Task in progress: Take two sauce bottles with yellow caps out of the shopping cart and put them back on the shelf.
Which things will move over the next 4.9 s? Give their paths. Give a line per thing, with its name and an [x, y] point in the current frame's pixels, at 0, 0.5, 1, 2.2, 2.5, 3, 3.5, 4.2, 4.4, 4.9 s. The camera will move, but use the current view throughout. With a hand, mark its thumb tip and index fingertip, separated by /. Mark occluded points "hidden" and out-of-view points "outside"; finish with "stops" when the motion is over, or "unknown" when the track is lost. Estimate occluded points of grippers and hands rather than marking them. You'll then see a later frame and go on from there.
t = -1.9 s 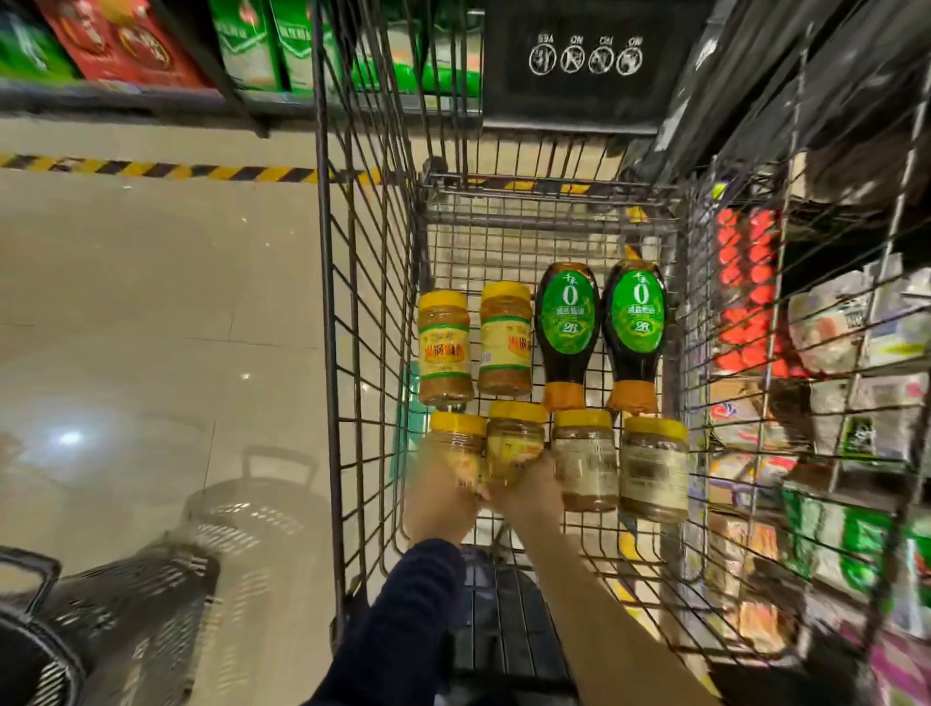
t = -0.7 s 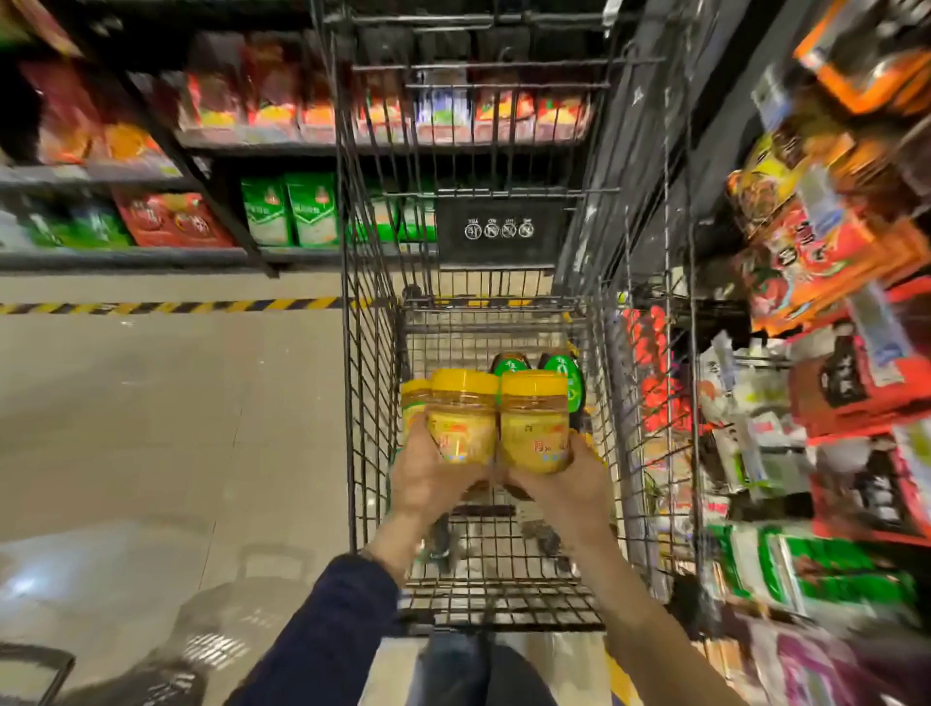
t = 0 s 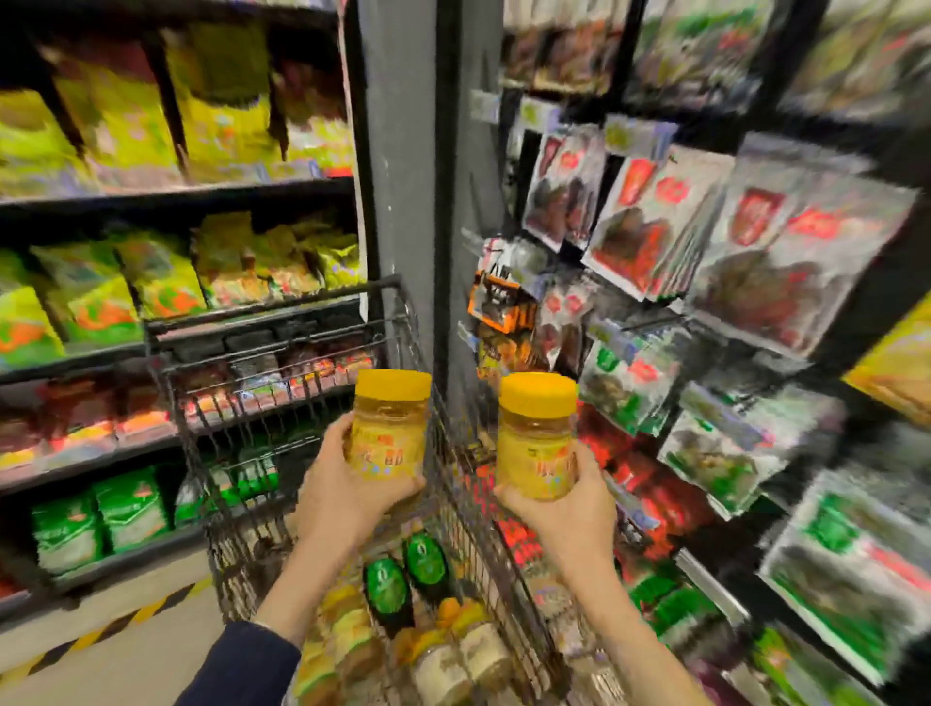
yellow-capped sauce jar with yellow label: [390, 426] [707, 511] hidden hidden hidden hidden hidden hidden hidden hidden
yellow-capped sauce jar with yellow label: [537, 435] outside hidden hidden hidden hidden hidden hidden hidden hidden
left hand: [429, 474]/[369, 411] [713, 601]/[654, 433] unknown
right hand: [495, 492]/[546, 444] outside unknown

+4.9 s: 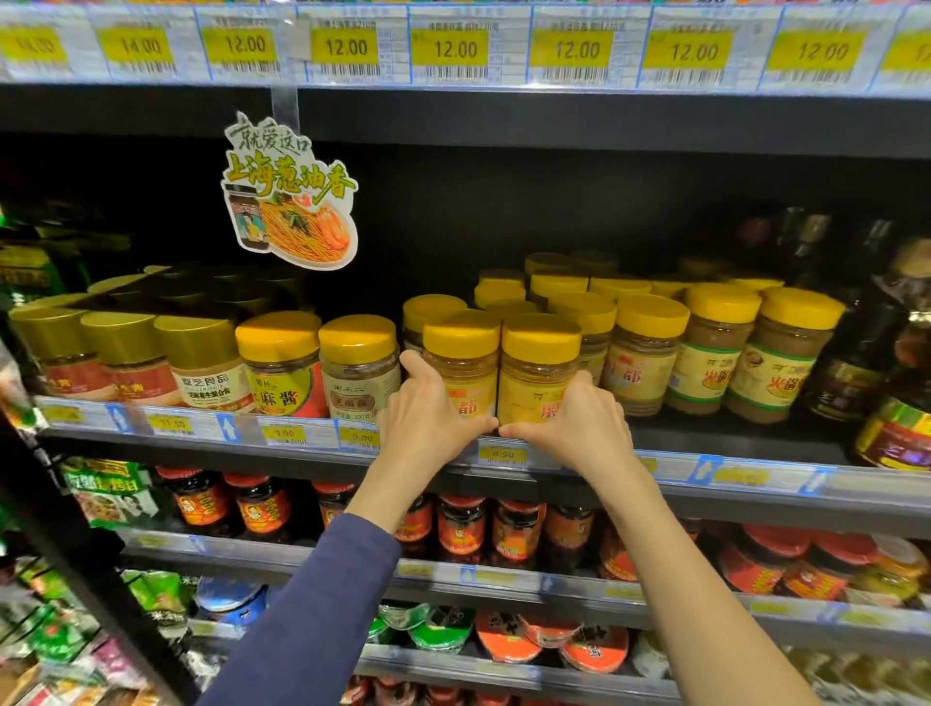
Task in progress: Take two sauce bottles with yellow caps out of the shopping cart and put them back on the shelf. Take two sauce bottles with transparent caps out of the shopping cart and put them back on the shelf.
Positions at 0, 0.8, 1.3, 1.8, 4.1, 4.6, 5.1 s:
yellow-capped sauce jar with yellow label: [537, 370] [525, 368] [523, 370] [491, 375] stops
left hand: [496, 412]/[428, 366] [479, 403]/[416, 366] [469, 396]/[412, 351] [197, 543]/[141, 461] outside outside outside
right hand: [498, 424]/[568, 387] [492, 405]/[555, 386] [498, 400]/[566, 385] [333, 505]/[368, 383] outside outside outside

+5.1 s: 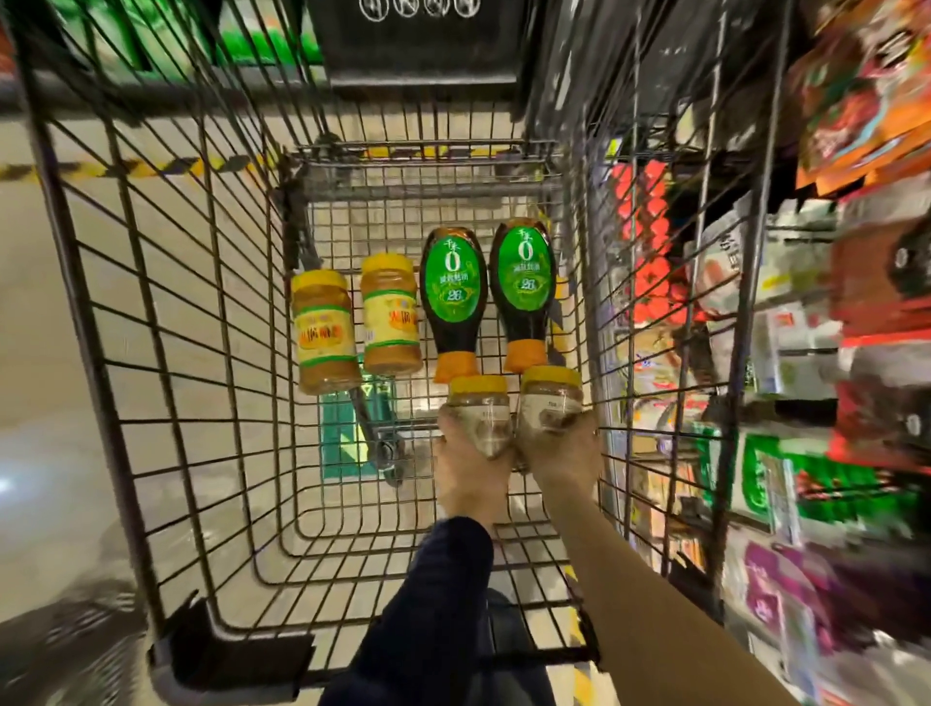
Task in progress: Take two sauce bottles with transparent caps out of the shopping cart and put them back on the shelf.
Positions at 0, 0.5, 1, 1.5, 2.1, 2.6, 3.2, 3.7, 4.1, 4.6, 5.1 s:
short sesame paste jar with beige label: [479, 415] [461, 417] [451, 413] [411, 377] hidden hidden hidden hidden hidden hidden hidden
short sesame paste jar with beige label: [550, 408] [536, 410] [536, 412] [539, 381] hidden hidden hidden hidden hidden hidden hidden
left hand: [519, 445]/[450, 409] [495, 458]/[448, 416] [489, 470]/[438, 396] [471, 473]/[383, 331] unknown
right hand: [518, 429]/[574, 416] [495, 437]/[557, 431] [501, 452]/[556, 431] [493, 439]/[561, 396] unknown

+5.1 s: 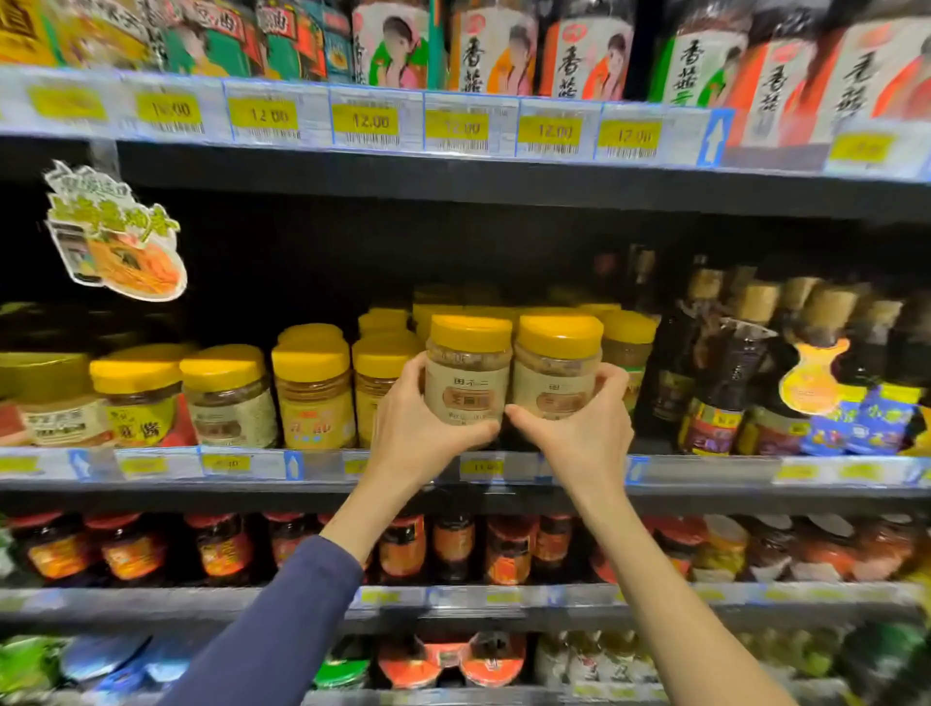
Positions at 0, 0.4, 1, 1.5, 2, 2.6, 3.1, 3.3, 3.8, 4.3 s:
short sesame paste jar with beige label: [467, 374] [473, 381] [479, 388] [481, 399] [475, 401] [470, 401] [462, 400] [460, 399] [459, 401] [450, 398]
short sesame paste jar with beige label: [554, 371] [547, 374] [551, 372] [550, 387] [543, 394] [535, 399] [529, 399] [526, 397] [526, 399] [549, 397]
left hand: [501, 424]/[449, 354] [502, 428]/[441, 366] [503, 428]/[440, 379] [504, 438]/[441, 398] [498, 443]/[427, 404] [487, 441]/[425, 403] [479, 437]/[410, 391] [474, 436]/[406, 391] [475, 434]/[406, 395] [323, 460]/[281, 400]
right hand: [507, 406]/[582, 369] [502, 410]/[568, 373] [509, 409]/[573, 378] [514, 426]/[578, 394] [504, 442]/[574, 391] [513, 441]/[563, 404] [500, 438]/[558, 404] [497, 437]/[556, 401] [496, 437]/[553, 405] [422, 417]/[460, 329]

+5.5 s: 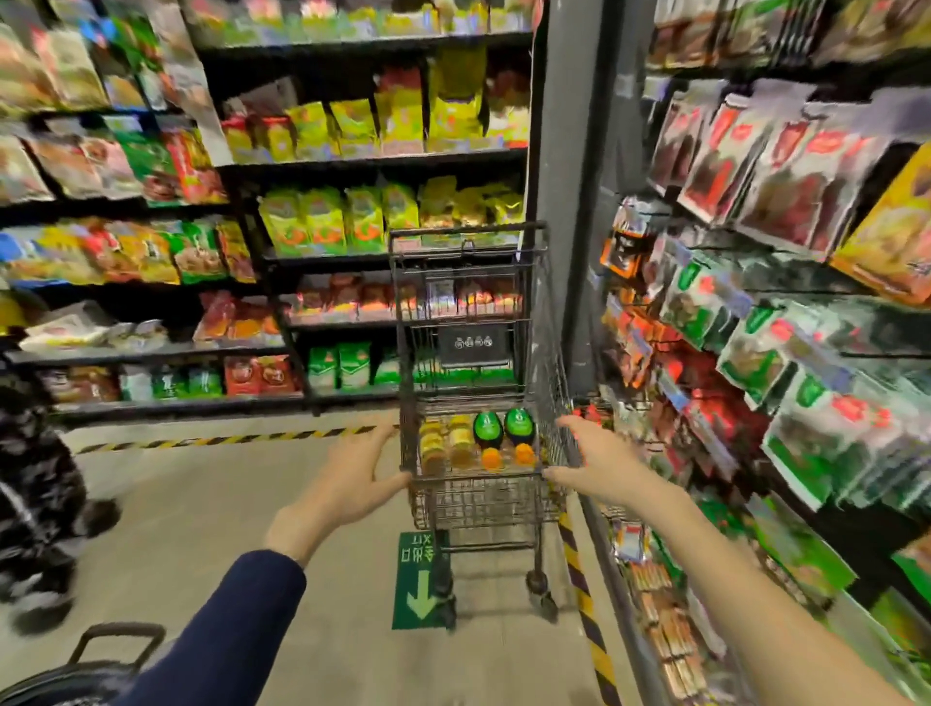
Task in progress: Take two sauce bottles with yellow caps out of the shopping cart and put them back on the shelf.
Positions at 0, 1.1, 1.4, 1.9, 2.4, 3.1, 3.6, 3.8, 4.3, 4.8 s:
tall yellow-capped jar with green-edged label: [432, 445] [432, 445] [432, 445] [431, 447] [431, 445] [437, 429] [449, 362] [454, 338] [501, 250] [629, 174]
tall yellow-capped jar with green-edged label: [461, 441] [461, 441] [461, 441] [459, 442] [457, 443] [462, 424] [496, 365] [517, 337] [602, 258] [799, 188]
left hand: [416, 470]/[401, 425] [452, 421]/[438, 417] [453, 438]/[430, 438] [448, 458]/[429, 457] [449, 453]/[429, 457] [455, 433]/[436, 438] [465, 374]/[444, 365] [473, 351]/[444, 339] [520, 278]/[487, 250] [650, 219]/[607, 174]
right hand: [540, 468]/[558, 413] [466, 408]/[483, 399] [460, 430]/[476, 426] [454, 447]/[467, 451] [445, 452]/[468, 452] [454, 436]/[465, 430] [476, 376]/[494, 371] [495, 355]/[513, 339] [570, 287]/[596, 264] [717, 232]/[782, 197]

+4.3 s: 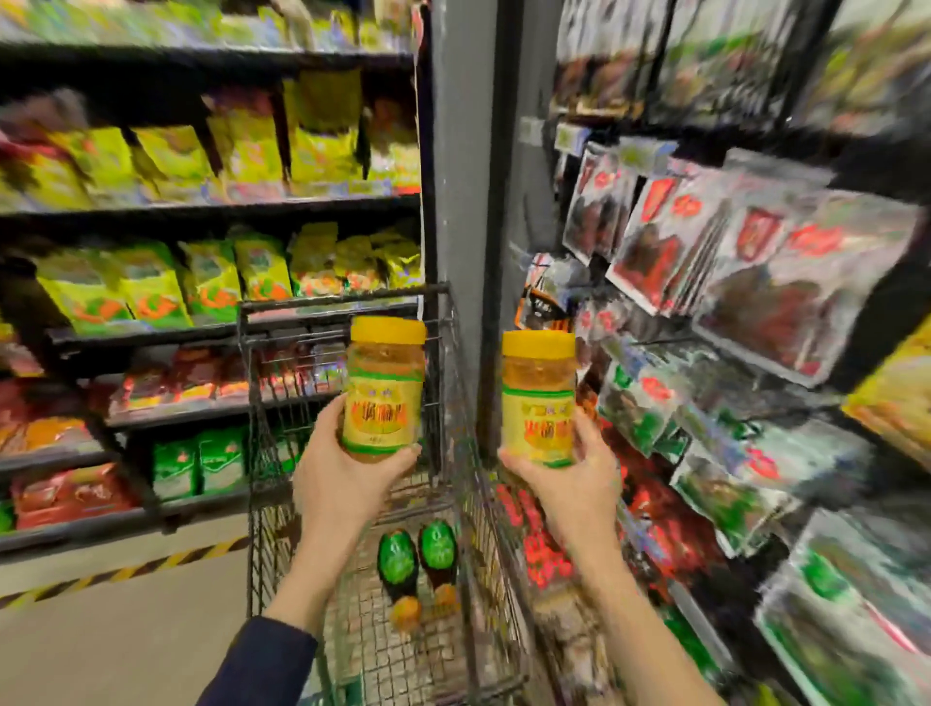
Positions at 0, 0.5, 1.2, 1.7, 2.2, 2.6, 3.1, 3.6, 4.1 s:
tall yellow-capped jar with green-edged label: [384, 389] [606, 340] hidden hidden hidden hidden hidden hidden hidden
tall yellow-capped jar with green-edged label: [538, 399] outside hidden hidden hidden hidden hidden hidden hidden
left hand: [415, 450]/[359, 401] [670, 472]/[558, 338] unknown
right hand: [497, 460]/[533, 422] [829, 527]/outside unknown

